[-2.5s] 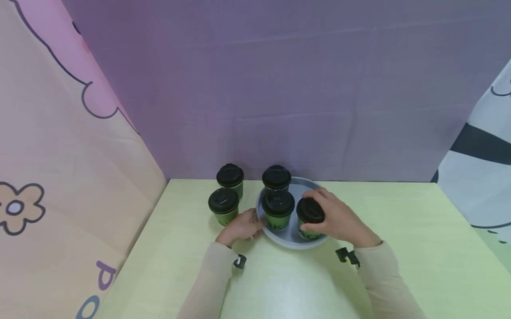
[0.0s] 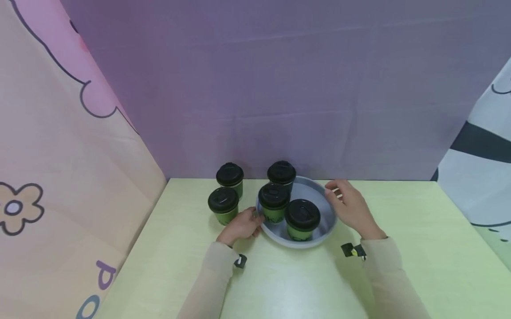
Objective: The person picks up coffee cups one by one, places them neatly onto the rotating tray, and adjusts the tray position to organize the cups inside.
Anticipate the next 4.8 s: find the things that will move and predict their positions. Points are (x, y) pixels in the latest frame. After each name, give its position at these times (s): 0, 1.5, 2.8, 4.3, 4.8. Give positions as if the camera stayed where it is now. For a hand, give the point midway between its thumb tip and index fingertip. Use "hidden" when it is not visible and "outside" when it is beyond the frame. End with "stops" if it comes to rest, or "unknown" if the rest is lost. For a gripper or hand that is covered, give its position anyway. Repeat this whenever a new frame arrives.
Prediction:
green coffee cup with black lid: (302, 220) (296, 220) (288, 218) (278, 213) (277, 213)
green coffee cup with black lid: (274, 203) (273, 198) (271, 191) (275, 184) (274, 183)
black coffee cup with white lettering: (282, 177) (286, 177) (292, 178) (300, 179) (301, 179)
left hand: (262, 213) (260, 209) (234, 187) (235, 194) (234, 195)
right hand: (327, 189) (333, 203) (333, 213) (331, 220) (336, 203)

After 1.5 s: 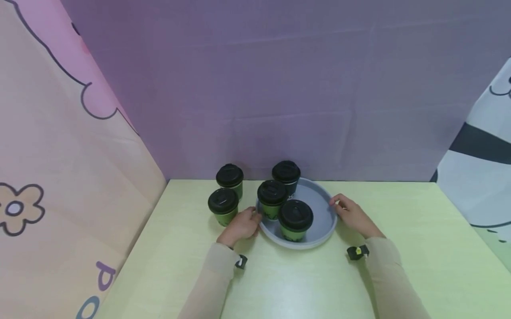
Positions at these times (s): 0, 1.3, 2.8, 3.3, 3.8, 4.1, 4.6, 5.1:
green coffee cup with black lid: (295, 221) (288, 219) (277, 214) (277, 214) (276, 214) (275, 212) (273, 211) (271, 208)
green coffee cup with black lid: (272, 198) (271, 192) (274, 185) (274, 184) (274, 184) (275, 183) (277, 181) (279, 181)
black coffee cup with white lettering: (286, 178) (292, 179) (300, 180) (300, 180) (301, 180) (301, 180) (304, 182) (307, 182)
left hand: (259, 210) (234, 188) (235, 195) (234, 195) (234, 196) (234, 196) (236, 195) (239, 195)
right hand: (333, 203) (333, 214) (331, 221) (336, 204) (335, 205) (335, 207) (335, 213) (336, 218)

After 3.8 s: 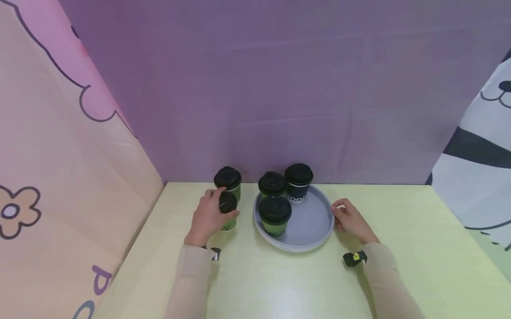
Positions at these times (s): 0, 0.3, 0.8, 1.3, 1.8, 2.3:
right hand: (333, 207) (333, 209) (333, 215) (334, 221) (333, 218) (330, 205)

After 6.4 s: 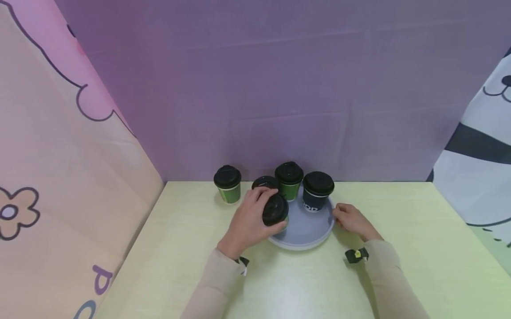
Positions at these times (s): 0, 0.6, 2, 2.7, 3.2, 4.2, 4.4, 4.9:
green coffee cup with black lid: (289, 181) (291, 180) (291, 181) (292, 180) (293, 181) (297, 181) stops
left hand: (282, 206) (283, 209) (283, 207) (283, 208) (282, 207) (237, 186) (234, 187) (236, 173)
right hand: (336, 215) (337, 219) (336, 211) (332, 204) (333, 207) (334, 217) (333, 219) (333, 223)

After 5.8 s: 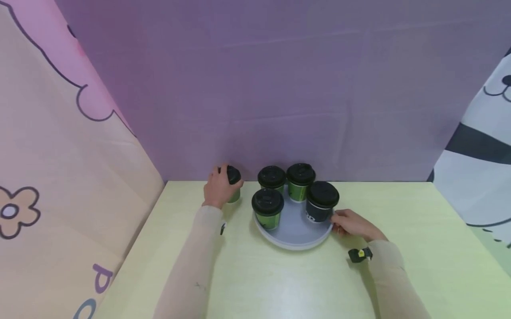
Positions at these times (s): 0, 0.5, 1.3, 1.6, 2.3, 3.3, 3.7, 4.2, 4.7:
green coffee cup with black lid: (231, 184) (230, 184) (230, 183) (231, 183) (228, 188) (226, 193) stops
left hand: (236, 172) (236, 171) (236, 170) (236, 171) (232, 177) (229, 185) (227, 185) (229, 182) (231, 181)
right hand: (332, 223) (334, 217) (332, 209) (332, 212) (331, 213) (332, 217) (334, 209) stops

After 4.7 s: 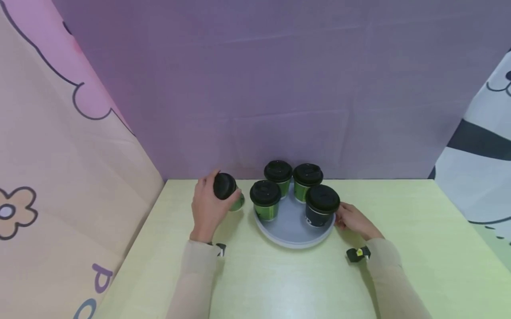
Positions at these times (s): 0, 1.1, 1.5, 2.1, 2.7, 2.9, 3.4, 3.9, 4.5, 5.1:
green coffee cup with black lid: (266, 200) (266, 196) (267, 194) (268, 189) (265, 186) stops
green coffee cup with black lid: (228, 191) (244, 203) (252, 206) (262, 208) (273, 210) (276, 212) (281, 213) (284, 215) stops
left hand: (231, 180) (247, 189) (258, 193) (268, 196) (281, 200) (284, 201) (289, 204) (293, 206) stops

